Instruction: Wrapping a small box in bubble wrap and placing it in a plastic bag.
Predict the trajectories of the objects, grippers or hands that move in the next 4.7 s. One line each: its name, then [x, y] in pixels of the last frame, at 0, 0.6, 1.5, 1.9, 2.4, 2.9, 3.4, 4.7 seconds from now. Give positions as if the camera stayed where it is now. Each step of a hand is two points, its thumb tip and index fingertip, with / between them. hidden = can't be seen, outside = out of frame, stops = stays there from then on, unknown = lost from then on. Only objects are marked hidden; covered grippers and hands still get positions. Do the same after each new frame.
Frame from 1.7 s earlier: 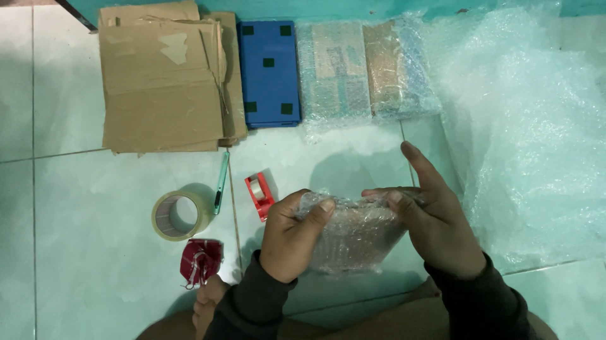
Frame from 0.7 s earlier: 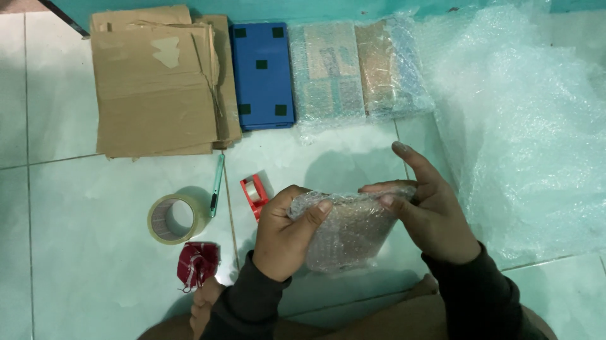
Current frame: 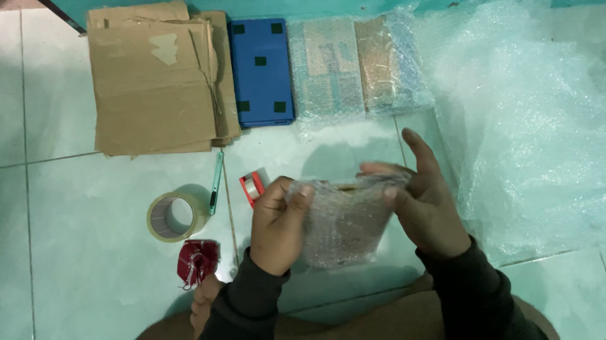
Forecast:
bubble-wrapped flat brown box with yellow label: [347, 221] [342, 215] [344, 224] [341, 227] [338, 225] [340, 227] [340, 228] [350, 240]
left hand: [306, 191]/[309, 199] [309, 194]/[298, 177] [334, 214]/[327, 202] [323, 202]/[324, 205] [318, 196]/[308, 183] [313, 213]/[309, 209] [300, 224]/[309, 227] [322, 247]/[344, 230]
right hand: [386, 194]/[405, 130] [373, 169]/[406, 137] [385, 187]/[402, 129] [375, 195]/[387, 143] [371, 193]/[395, 142] [385, 199]/[401, 146] [399, 184]/[403, 140] [337, 225]/[382, 138]

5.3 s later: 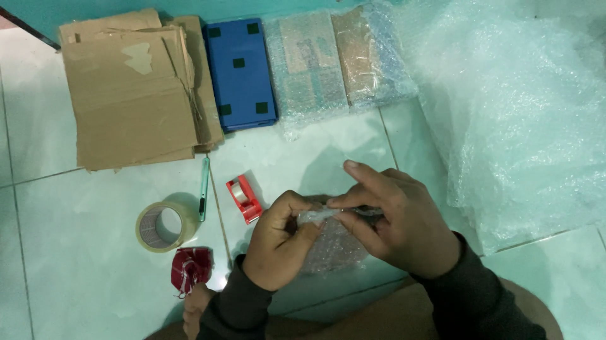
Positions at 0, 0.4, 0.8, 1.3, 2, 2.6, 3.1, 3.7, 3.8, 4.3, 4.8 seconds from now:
bubble-wrapped flat brown box with yellow label: [335, 242] [333, 240] [325, 236] [342, 246] [340, 240] [337, 231] [330, 231] [332, 236] [332, 238] [336, 236] [337, 229]
left hand: [316, 226]/[317, 213] [319, 224]/[317, 221] [299, 234]/[307, 236] [308, 249]/[319, 253] [320, 220]/[330, 199] [300, 213]/[309, 200] [287, 207]/[305, 201] [292, 214]/[304, 217] [294, 213]/[304, 218] [303, 217]/[314, 217] [305, 215]/[315, 201]
right hand: [342, 218]/[346, 159] [342, 217]/[351, 167] [329, 233]/[334, 191] [337, 235]/[354, 155] [351, 240]/[352, 152] [378, 206]/[380, 138] [362, 211]/[392, 143] [385, 214]/[398, 186] [383, 219]/[398, 185] [364, 215]/[404, 128] [373, 207]/[394, 121]

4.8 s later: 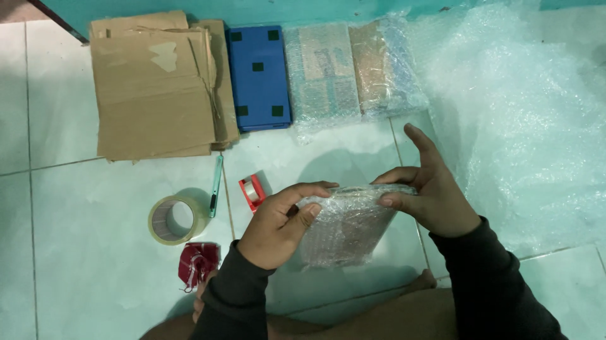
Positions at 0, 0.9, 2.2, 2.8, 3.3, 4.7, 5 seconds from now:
bubble-wrapped flat brown box with yellow label: [348, 226] [349, 224] [345, 224] [341, 226] [342, 229] [339, 224] [335, 241]
left hand: [318, 211]/[329, 197] [323, 216]/[332, 211] [321, 212]/[336, 203] [321, 214]/[335, 203] [320, 217]/[335, 207] [309, 203]/[307, 177] [273, 166]/[277, 165]
right hand: [383, 207]/[406, 126] [381, 205]/[409, 128] [362, 227]/[386, 179] [352, 212]/[383, 186] [346, 211]/[388, 178] [366, 182]/[362, 160] [352, 205]/[342, 193]

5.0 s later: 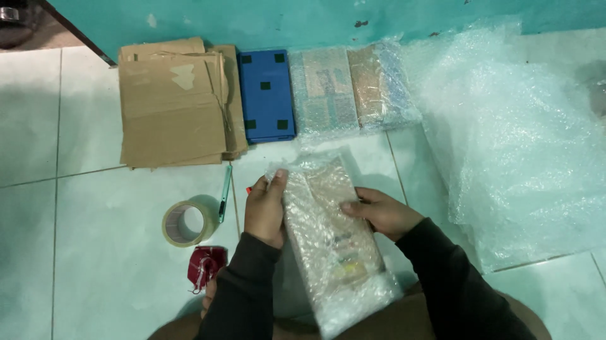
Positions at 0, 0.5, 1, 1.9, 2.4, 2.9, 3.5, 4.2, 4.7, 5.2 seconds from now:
bubble-wrapped flat brown box with yellow label: [331, 241] [348, 211] [340, 214] [319, 236] [325, 240] [337, 233] [360, 93] [334, 93] [322, 142] [332, 93]
left hand: [276, 172]/[280, 173] [314, 203]/[318, 192] [315, 233]/[319, 206] [306, 227]/[297, 226] [311, 226]/[302, 212] [312, 224]/[307, 197] [304, 195]/[288, 175] [296, 183]/[285, 166] [290, 177]/[279, 163] [321, 135]/[309, 129]
right hand: [346, 207]/[338, 198] [369, 176]/[361, 173] [380, 180]/[383, 161] [356, 194]/[354, 190] [359, 220]/[361, 217] [375, 213]/[372, 208] [409, 95]/[411, 99] [378, 112]/[372, 116] [391, 104]/[371, 123] [361, 109]/[366, 96]

